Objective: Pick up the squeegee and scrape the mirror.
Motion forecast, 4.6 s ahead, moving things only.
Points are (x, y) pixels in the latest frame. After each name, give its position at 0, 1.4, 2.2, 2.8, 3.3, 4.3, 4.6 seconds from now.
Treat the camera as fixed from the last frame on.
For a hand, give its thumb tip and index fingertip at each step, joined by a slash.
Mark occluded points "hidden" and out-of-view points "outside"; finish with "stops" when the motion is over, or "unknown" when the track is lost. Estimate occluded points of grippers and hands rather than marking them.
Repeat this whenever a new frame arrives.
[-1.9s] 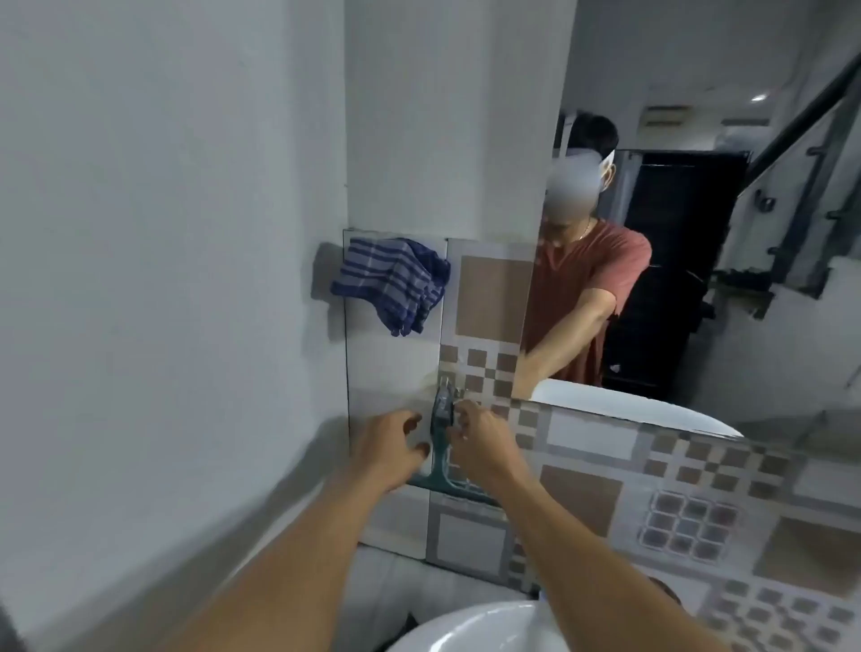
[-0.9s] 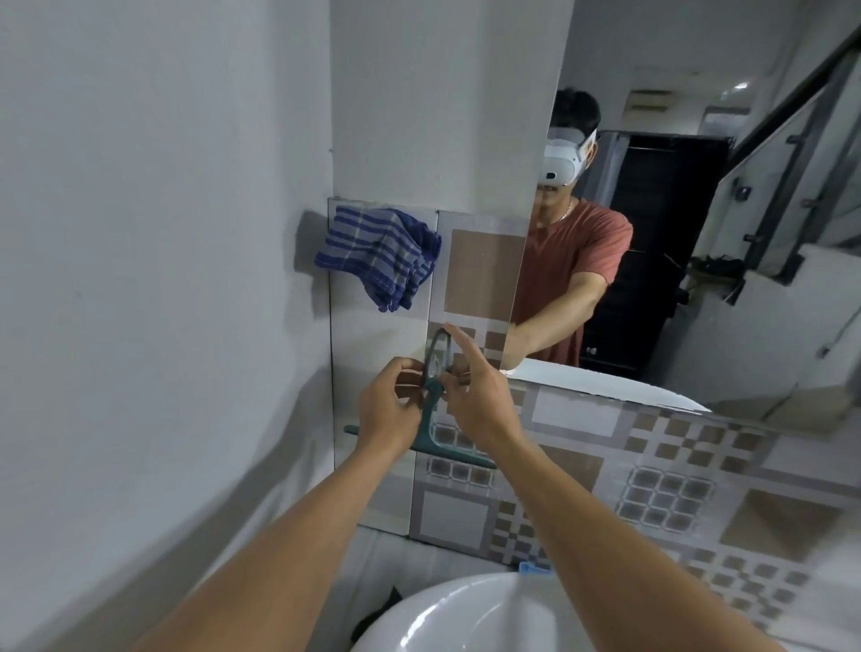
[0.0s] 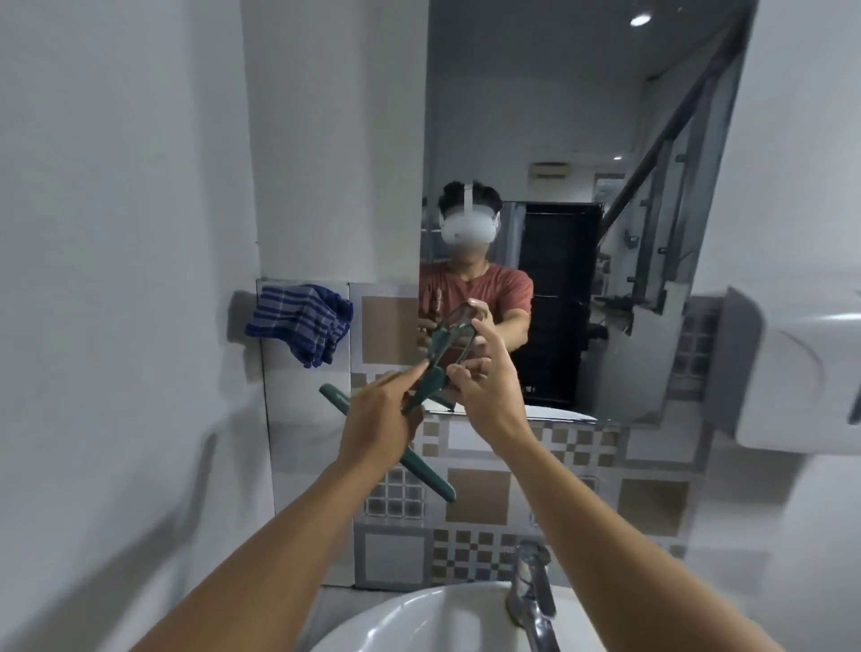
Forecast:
teal squeegee: (408, 414) (484, 121) (465, 101) (498, 87) (532, 88) (664, 82) (688, 86)
left hand: (417, 407)/(422, 355) (492, 281)/(492, 266) (494, 282)/(493, 217) (494, 284)/(492, 220) (493, 288)/(490, 224) (494, 290)/(491, 221) (492, 297)/(491, 226)
right hand: (451, 368)/(475, 321) (547, 148)/(531, 107) (516, 107)/(495, 70) (555, 94)/(533, 62) (593, 96)/(575, 58) (728, 110)/(717, 81) (749, 119)/(738, 91)

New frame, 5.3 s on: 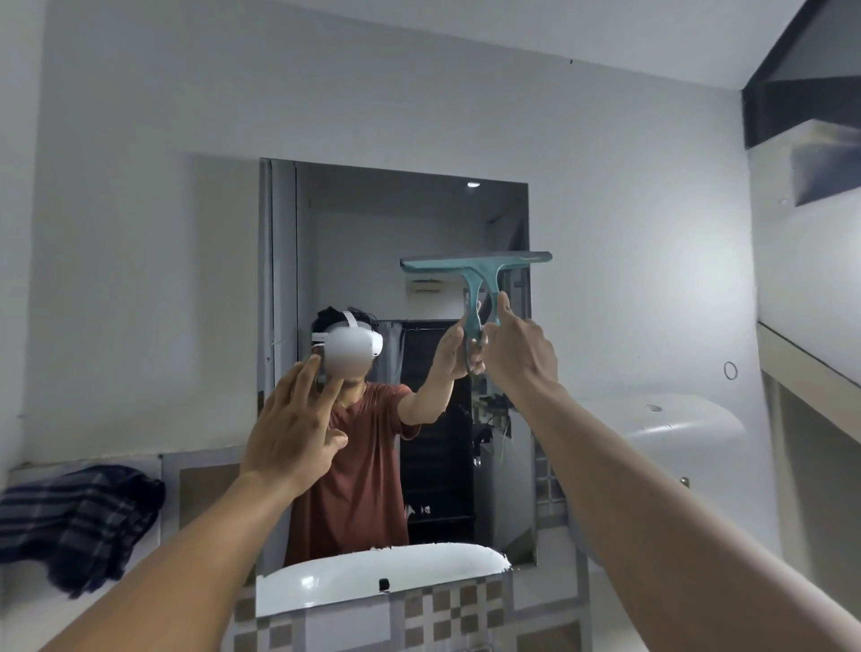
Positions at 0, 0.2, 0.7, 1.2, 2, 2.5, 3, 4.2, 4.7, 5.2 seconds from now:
teal squeegee: (490, 278) (484, 287) (461, 315) (403, 326) (338, 337) (368, 343) (407, 341) (476, 382) (431, 416) (351, 441)
left hand: (342, 450)/(337, 373) (339, 447)/(335, 375) (317, 490)/(316, 412) (302, 502)/(304, 425) (306, 503)/(303, 433) (304, 505)/(302, 435) (318, 453)/(311, 419) (311, 361)/(316, 322) (302, 344)/(315, 302) (292, 342)/(312, 302)
right hand: (496, 329)/(501, 287) (480, 350)/(493, 301) (438, 362)/(467, 321) (358, 371)/(398, 334) (340, 397)/(345, 346) (418, 381)/(393, 341) (472, 368)/(435, 331) (483, 454)/(487, 390) (385, 459)/(429, 420) (309, 510)/(351, 453)

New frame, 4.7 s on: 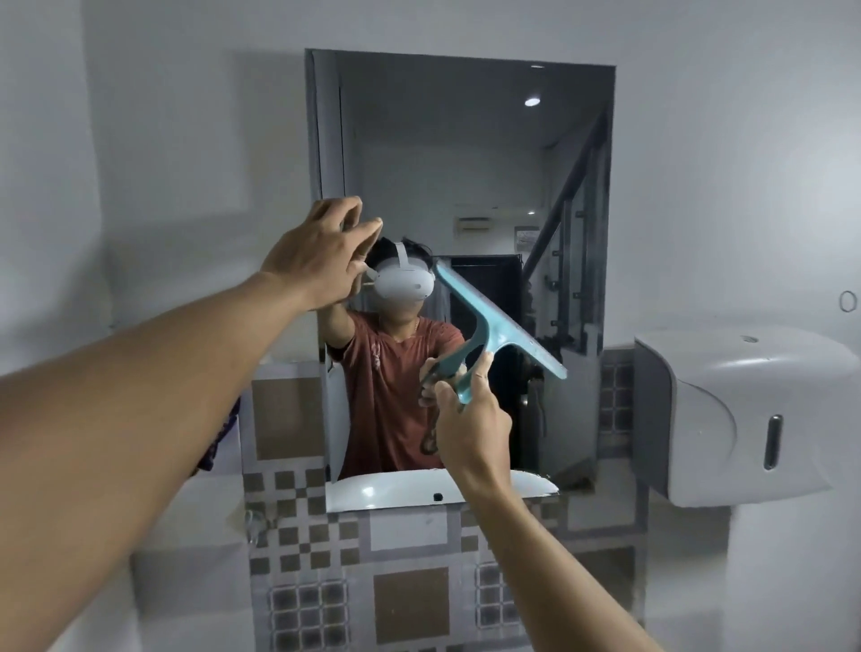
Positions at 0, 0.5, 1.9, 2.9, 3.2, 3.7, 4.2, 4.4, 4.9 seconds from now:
teal squeegee: (494, 339) (411, 361) (520, 381) (550, 433) (544, 446) (518, 465) (465, 479) (416, 480) (392, 508)
left hand: (359, 263)/(371, 218) (349, 260)/(368, 218) (385, 354)/(389, 286) (380, 349)/(386, 289) (377, 348)/(385, 288) (375, 346)/(381, 285) (366, 337)/(372, 279) (363, 338)/(370, 280) (361, 343)/(367, 288)
right hand: (446, 379)/(491, 343) (372, 424)/(411, 372) (591, 427)/(548, 378) (551, 503)/(566, 442) (532, 516)/(550, 452) (469, 509)/(514, 468) (405, 515)/(461, 477) (358, 538)/(414, 483) (368, 587)/(396, 515)

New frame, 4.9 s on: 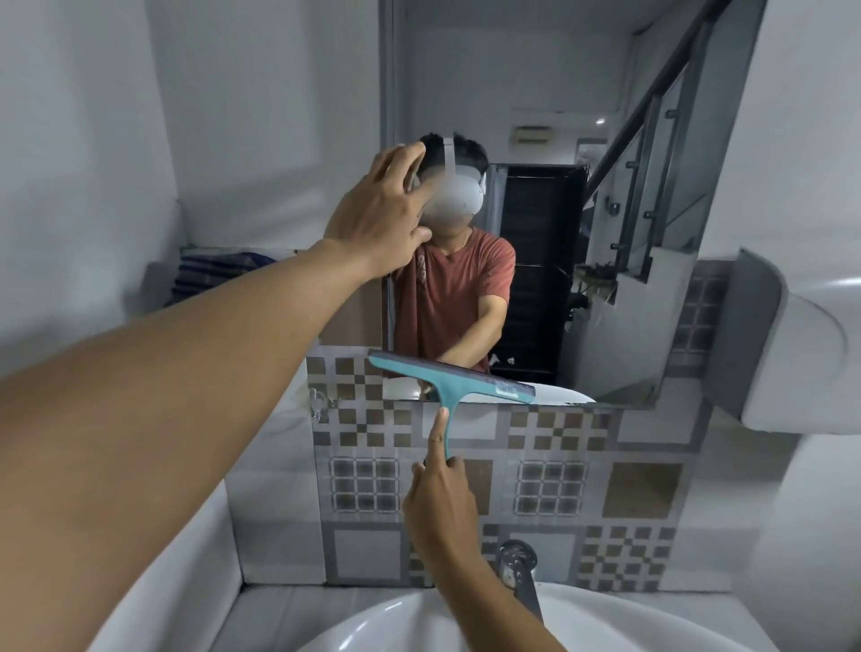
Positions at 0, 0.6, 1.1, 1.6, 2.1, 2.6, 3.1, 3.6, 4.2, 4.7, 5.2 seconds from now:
teal squeegee: (448, 399) (452, 421) (456, 432) (485, 448) (493, 444) (444, 478) (307, 498) (300, 474) (312, 469) (307, 466) (306, 463)
blue plaid cloth: (215, 274) (215, 274) (215, 274) (215, 274) (215, 274) (215, 274) (215, 274) (215, 274) (215, 274) (215, 274) (231, 290)
left hand: (425, 233)/(435, 169) (438, 274)/(441, 207) (432, 300)/(438, 230) (453, 331)/(465, 279) (526, 445)/(535, 427) (449, 426)/(459, 416) (308, 430)/(308, 353) (301, 426)/(299, 366) (310, 452)/(307, 396) (299, 450)/(302, 405) (217, 264)/(221, 252)
right hand: (422, 465)/(452, 405) (455, 508)/(461, 429) (447, 494)/(462, 431) (499, 489)/(505, 467) (557, 460)/(563, 426) (470, 373)/(465, 354) (336, 403)/(320, 347) (322, 411)/(311, 360) (331, 433)/(323, 387) (336, 427)/(322, 391) (279, 275)/(283, 246)

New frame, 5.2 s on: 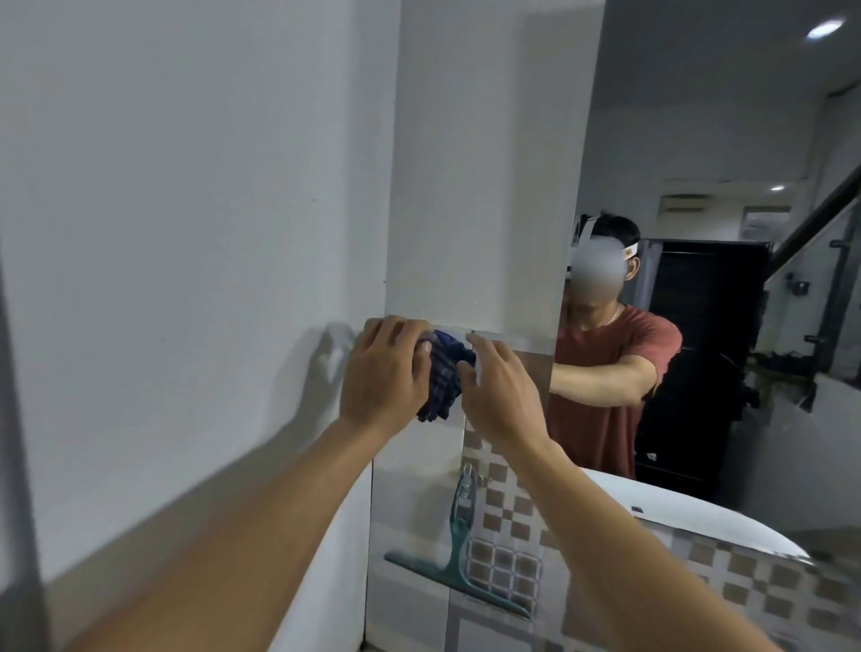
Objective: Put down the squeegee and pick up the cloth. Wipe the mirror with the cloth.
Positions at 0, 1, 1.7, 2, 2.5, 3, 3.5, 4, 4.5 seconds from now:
blue plaid cloth: (437, 372) (450, 370) (629, 339) (694, 280) (692, 207) (708, 197) (678, 93) (817, 40) outside
left hand: (420, 344)/(423, 333) (431, 340)/(433, 321) (628, 274)/(633, 276) (716, 205)/(711, 198) (699, 128)/(693, 130) (640, 269)/(621, 219) (638, 287)/(618, 224) (669, 332)/(642, 234) (671, 332)/(644, 228)
right hand: (466, 358)/(469, 330) (483, 327)/(473, 327) (720, 300)/(701, 287) (784, 244)/(769, 225) (704, 194)/(757, 164) (698, 214)/(720, 145) (627, 96)/(658, 22) (765, 35)/outside outside

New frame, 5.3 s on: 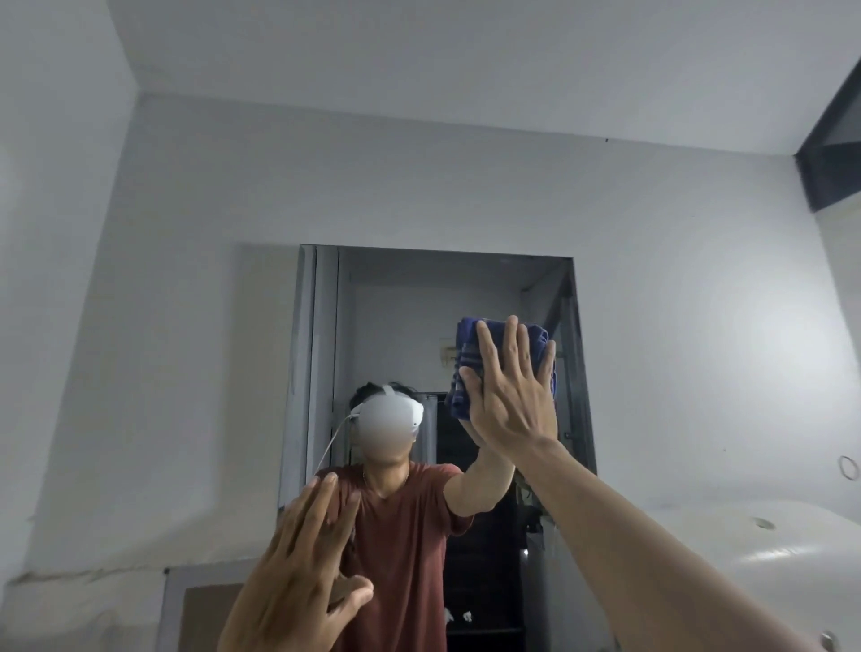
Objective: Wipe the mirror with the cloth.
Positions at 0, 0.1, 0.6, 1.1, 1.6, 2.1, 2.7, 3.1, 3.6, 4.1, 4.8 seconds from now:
blue plaid cloth: (502, 368) (476, 363) (339, 370) (372, 429) (476, 407) (552, 411) (507, 474) (432, 470) (345, 486) (387, 552) (494, 506)
left hand: (373, 598)/(353, 496) (375, 605)/(353, 504) (360, 645)/(344, 537) (363, 641)/(341, 530) (373, 651)/(350, 524) (379, 639)/(352, 528) outside/(345, 578) outside/(333, 606) outside/(323, 636) outside/(330, 626) (395, 577)/(387, 505)
right hand: (470, 367)/(486, 323) (444, 359)/(458, 317) (304, 376)/(297, 333) (351, 444)/(332, 401) (454, 404)/(456, 357) (535, 403)/(544, 368) (479, 474)/(495, 426) (403, 470)/(404, 424) (309, 504)/(300, 453) (358, 581)/(337, 528) (469, 512)/(468, 462)

